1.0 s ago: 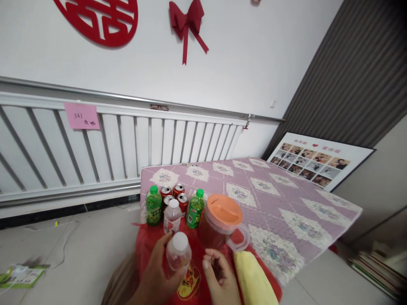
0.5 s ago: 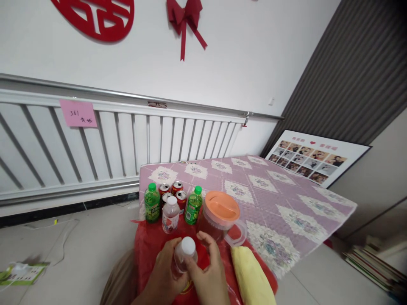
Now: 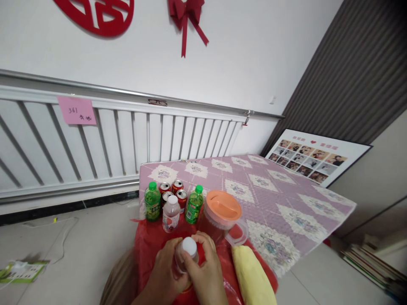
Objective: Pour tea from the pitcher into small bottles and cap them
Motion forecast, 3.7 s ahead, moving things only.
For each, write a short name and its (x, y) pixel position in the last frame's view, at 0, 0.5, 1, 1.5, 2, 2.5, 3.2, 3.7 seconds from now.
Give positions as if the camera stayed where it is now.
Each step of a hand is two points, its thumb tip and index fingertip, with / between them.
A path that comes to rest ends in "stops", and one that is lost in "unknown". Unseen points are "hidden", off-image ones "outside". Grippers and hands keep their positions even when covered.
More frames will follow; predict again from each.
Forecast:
white bottle cap: (189, 246) (189, 245) (189, 245) (189, 245) (189, 244) (217, 248) (219, 269) (220, 283)
right hand: (188, 252)/(191, 239) (186, 251)/(192, 240) (184, 252)/(191, 238) (186, 252)/(189, 237) (186, 253)/(188, 236) (217, 252)/(216, 237) (224, 277)/(212, 266) (246, 255)/(246, 246)

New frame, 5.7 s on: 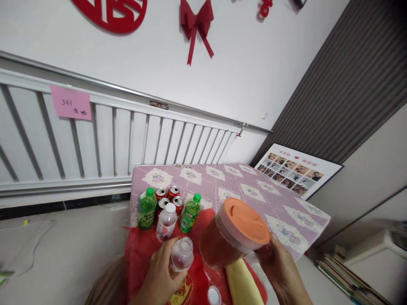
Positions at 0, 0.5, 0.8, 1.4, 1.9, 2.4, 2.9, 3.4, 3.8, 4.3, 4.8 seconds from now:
tea pitcher with orange lid: (234, 236) (238, 256) (232, 262) (225, 258) (223, 261) (223, 262) (223, 263) stops
right hand: (265, 230)/(260, 235) (267, 241)/(261, 243) (259, 245)/(259, 258) (248, 240)/(246, 250) (243, 241)/(249, 254) (241, 240)/(253, 257) (241, 237)/(255, 258) (239, 235)/(250, 255) stops

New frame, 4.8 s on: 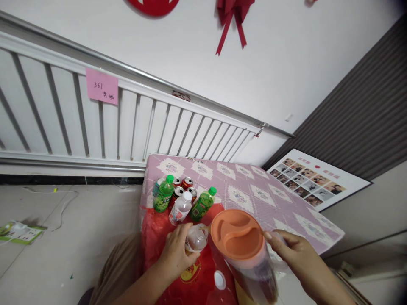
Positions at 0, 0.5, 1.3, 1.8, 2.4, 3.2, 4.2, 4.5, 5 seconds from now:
right hand: (260, 232)/(271, 251) (263, 230)/(273, 251) (266, 226)/(277, 248) (266, 227)/(280, 248) (267, 227)/(278, 248) (265, 228)/(283, 248) (265, 227)/(280, 248) stops

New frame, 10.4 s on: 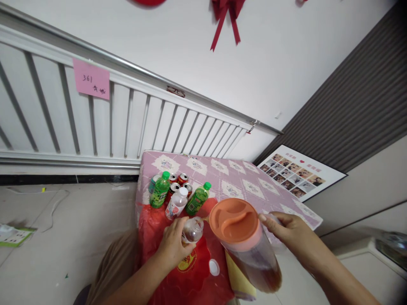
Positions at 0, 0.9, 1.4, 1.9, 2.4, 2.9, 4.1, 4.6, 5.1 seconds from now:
tea pitcher with orange lid: (244, 244) (242, 244) (242, 245) (243, 245) (243, 246) (238, 245) (239, 223) (229, 219) (228, 217)
right hand: (255, 213)/(271, 232) (255, 214)/(271, 232) (254, 212)/(272, 232) (253, 213)/(272, 233) (252, 213)/(272, 233) (248, 216)/(264, 235) (263, 217)/(263, 233) (250, 221)/(248, 234) (253, 237)/(248, 230)

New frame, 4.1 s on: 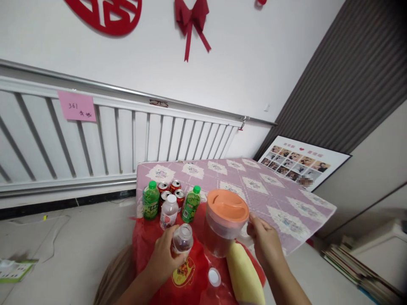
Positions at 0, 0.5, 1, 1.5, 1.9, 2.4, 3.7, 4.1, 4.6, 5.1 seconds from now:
white bottle cap: (214, 277) (214, 277) (214, 277) (214, 278) (216, 281) (206, 246) (187, 229) stops
tea pitcher with orange lid: (225, 222) (218, 220) (217, 217) stops
right hand: (249, 212)/(252, 229) (240, 219)/(240, 234) (246, 236)/(243, 230) (215, 279)/(213, 263) (217, 280)/(212, 268) (204, 250)/(207, 238) (188, 235)/(183, 222) (189, 237)/(183, 228) (190, 237)/(183, 229) (186, 236)/(184, 226)

